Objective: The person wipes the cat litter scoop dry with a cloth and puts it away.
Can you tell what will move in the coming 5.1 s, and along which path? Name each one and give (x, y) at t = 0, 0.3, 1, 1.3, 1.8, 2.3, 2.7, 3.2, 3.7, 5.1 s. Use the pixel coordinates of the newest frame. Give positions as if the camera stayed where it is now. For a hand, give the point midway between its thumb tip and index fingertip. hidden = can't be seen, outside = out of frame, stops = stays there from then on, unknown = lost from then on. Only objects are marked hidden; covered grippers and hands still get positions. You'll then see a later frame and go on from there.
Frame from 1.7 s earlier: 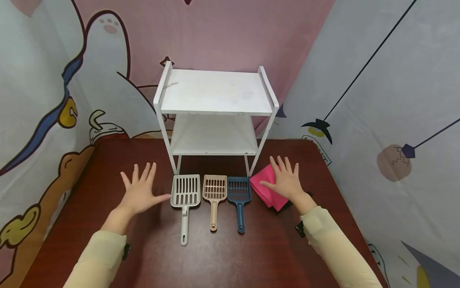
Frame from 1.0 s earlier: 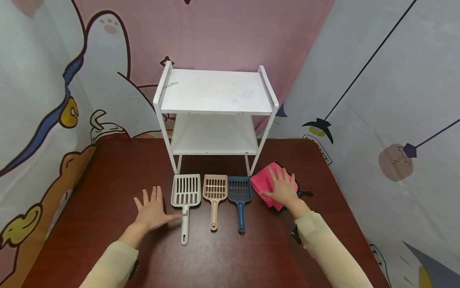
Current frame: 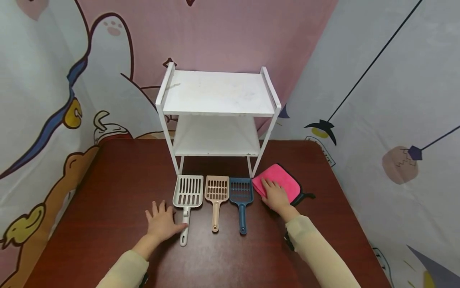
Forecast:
white litter scoop: (188, 198) (187, 197) (184, 195) (181, 194) (182, 195) (193, 191) (202, 188) (218, 184) (223, 184) (230, 183)
pink and black cloth: (279, 182) (280, 181) (284, 183) (288, 179) (291, 177) (291, 175) (288, 173) (262, 182) (248, 182) (260, 187)
left hand: (184, 219) (183, 217) (179, 212) (174, 210) (170, 209) (179, 205) (186, 199) (203, 194) (212, 189) (216, 186)
right hand: (267, 188) (272, 184) (291, 173) (297, 168) (304, 162) (302, 158) (298, 158) (262, 165) (240, 178) (255, 187)

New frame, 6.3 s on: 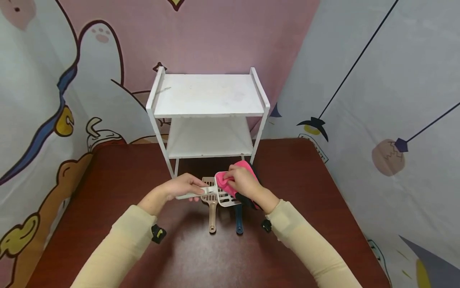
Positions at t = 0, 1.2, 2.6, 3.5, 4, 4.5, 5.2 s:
white litter scoop: (222, 192) (212, 186) (216, 195) (217, 198) (218, 199) (219, 202) (212, 192)
pink and black cloth: (240, 181) (248, 183) (255, 180) (242, 187) (234, 178) (235, 181) (241, 181)
left hand: (211, 191) (196, 194) (197, 197) (201, 198) (202, 199) (201, 198) (193, 193)
right hand: (230, 181) (246, 174) (257, 163) (236, 178) (234, 169) (231, 170) (241, 166)

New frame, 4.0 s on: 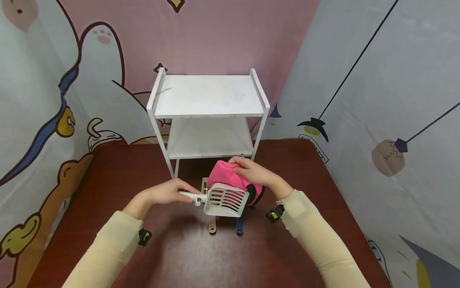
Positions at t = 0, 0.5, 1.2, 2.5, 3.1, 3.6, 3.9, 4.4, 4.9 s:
white litter scoop: (218, 199) (219, 202) (212, 193) (195, 176) (191, 155) (189, 114) (184, 101) (180, 98) (178, 99)
pink and black cloth: (234, 178) (235, 181) (242, 181) (264, 180) (269, 183) stops
left hand: (202, 200) (201, 198) (193, 193) (172, 180) (164, 163) (162, 130) (162, 118) (165, 112) (159, 129)
right hand: (234, 169) (231, 170) (241, 166) (272, 162) stops

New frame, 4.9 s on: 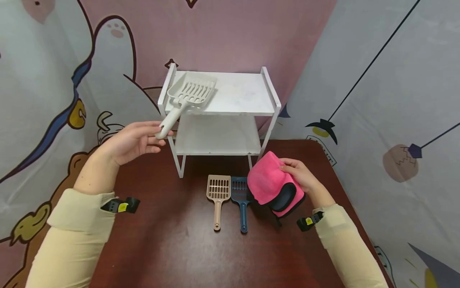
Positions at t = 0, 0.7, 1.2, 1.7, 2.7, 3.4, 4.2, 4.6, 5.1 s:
white litter scoop: (188, 95) (187, 86) (188, 84) (189, 79) stops
beige litter scoop: (218, 194) (218, 194) (218, 194) (218, 194) (218, 194) (218, 194) (215, 189) (206, 181) (229, 189)
pink and black cloth: (275, 183) (274, 184) (274, 184) (275, 185) (275, 185) (274, 185) (274, 184) (272, 182) (256, 188)
left hand: (170, 125) (187, 120) (192, 123) (192, 113) (206, 180) (219, 206) (206, 198) (195, 188) (215, 190)
right hand: (282, 164) (282, 165) (282, 165) (284, 165) (283, 166) (282, 166) (283, 165) (280, 164) (253, 170)

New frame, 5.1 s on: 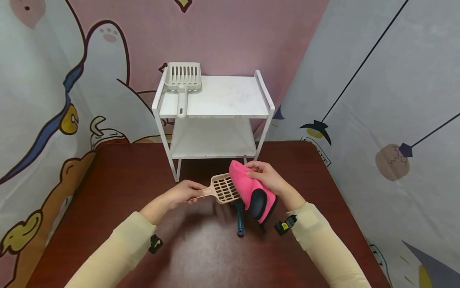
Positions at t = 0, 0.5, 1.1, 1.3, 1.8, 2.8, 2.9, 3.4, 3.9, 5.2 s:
beige litter scoop: (221, 190) (219, 191) (221, 192) (220, 191) (220, 189) (224, 196) (224, 196) (220, 193) (211, 187) (212, 189)
pink and black cloth: (252, 190) (244, 200) (246, 203) (249, 204) (267, 198) (246, 199) (248, 199) (256, 196) (256, 190) (246, 192)
left hand: (211, 193) (214, 193) (216, 192) (215, 191) (205, 190) (212, 193) (212, 193) (204, 193) (194, 191) (199, 193)
right hand: (249, 172) (235, 186) (234, 194) (237, 194) (257, 185) (235, 186) (237, 186) (251, 181) (251, 174) (240, 177)

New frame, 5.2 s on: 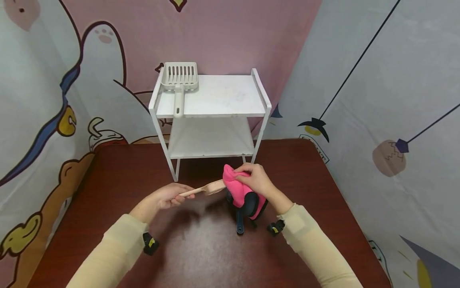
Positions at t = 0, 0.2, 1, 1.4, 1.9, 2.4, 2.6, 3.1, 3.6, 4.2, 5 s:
beige litter scoop: (211, 188) (211, 186) (213, 200) (215, 199) (213, 198) (219, 195) (221, 196) (218, 197) (213, 193) (203, 188) (223, 152)
pink and black cloth: (244, 190) (249, 189) (245, 184) (240, 191) (244, 191) (237, 178) (231, 176) (229, 179) (237, 183) (246, 187) (269, 188)
left hand: (198, 193) (195, 191) (199, 197) (204, 194) (199, 192) (202, 191) (203, 190) (200, 190) (195, 188) (186, 186) (203, 158)
right hand: (238, 176) (247, 171) (243, 166) (232, 177) (237, 179) (236, 162) (231, 163) (230, 166) (233, 165) (246, 165) (268, 167)

